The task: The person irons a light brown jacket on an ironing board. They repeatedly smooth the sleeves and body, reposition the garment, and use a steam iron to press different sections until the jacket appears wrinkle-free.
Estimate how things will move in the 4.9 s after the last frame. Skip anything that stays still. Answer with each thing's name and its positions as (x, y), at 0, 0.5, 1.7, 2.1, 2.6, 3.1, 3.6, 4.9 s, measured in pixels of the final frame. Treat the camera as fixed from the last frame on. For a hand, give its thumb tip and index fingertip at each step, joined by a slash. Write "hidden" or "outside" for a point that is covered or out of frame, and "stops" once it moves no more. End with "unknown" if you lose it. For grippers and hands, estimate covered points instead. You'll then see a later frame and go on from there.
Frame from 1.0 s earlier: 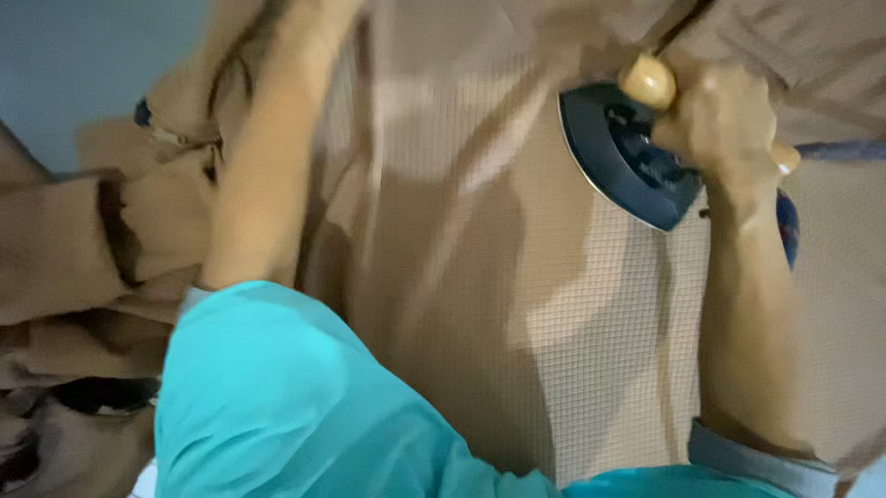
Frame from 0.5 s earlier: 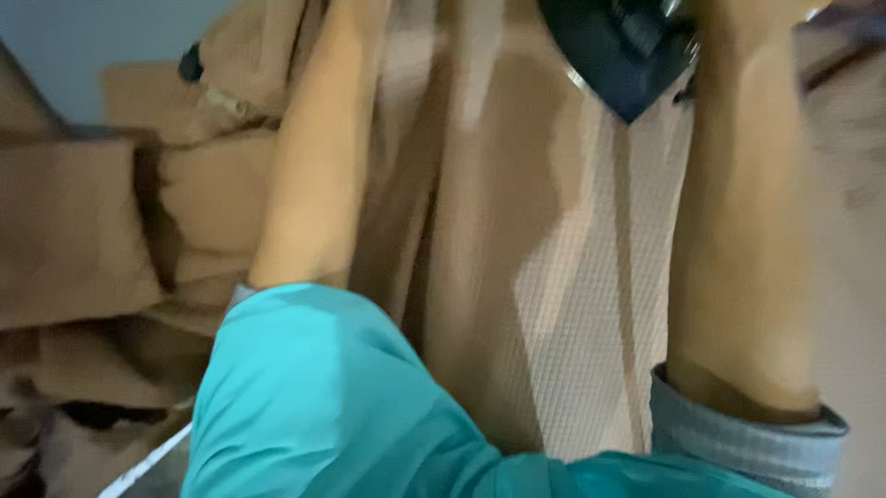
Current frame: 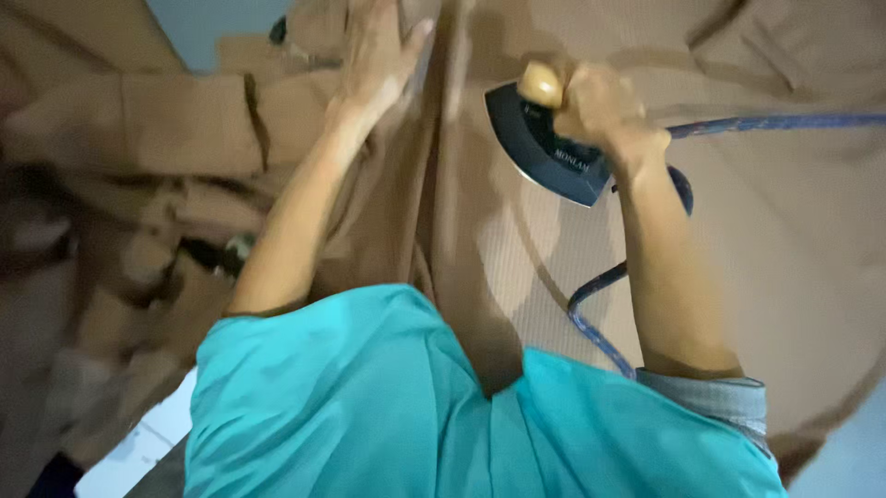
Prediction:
black steam iron with wooden handle: (556, 138) (598, 379) (620, 372) outside outside outside outside outside
light brown jacket: hidden (567, 218) (522, 265) (589, 333) stops
right hand: (575, 114)/(566, 83) (614, 380)/(599, 353) (642, 354)/(658, 335) outside outside unknown

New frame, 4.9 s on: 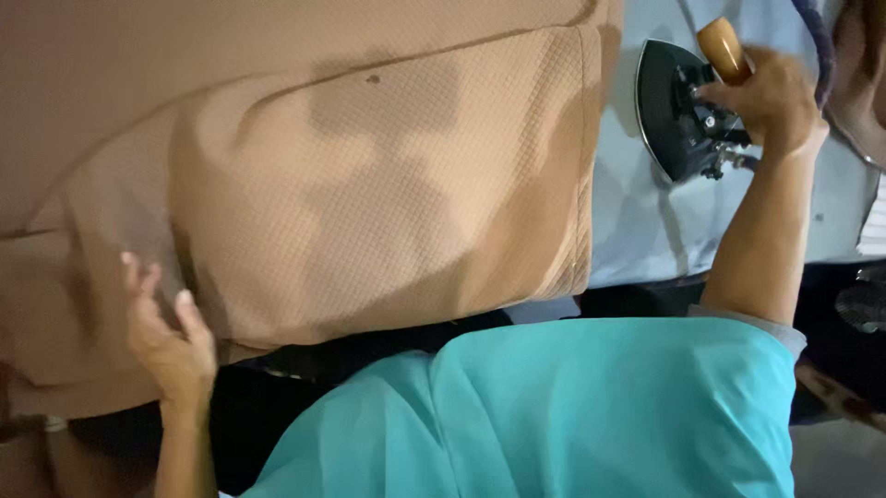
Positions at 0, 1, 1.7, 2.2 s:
black steam iron with wooden handle: (689, 111) (573, 130) (600, 225) (600, 225)
light brown jacket: (318, 166) (318, 166) (311, 184) (262, 235)
left hand: (198, 291)/(161, 260) (301, 298)/(236, 250) (187, 360)/(112, 315) outside
right hand: (710, 86)/(741, 53) (625, 97)/(620, 66) (576, 272)/(584, 262) (678, 206)/(677, 209)

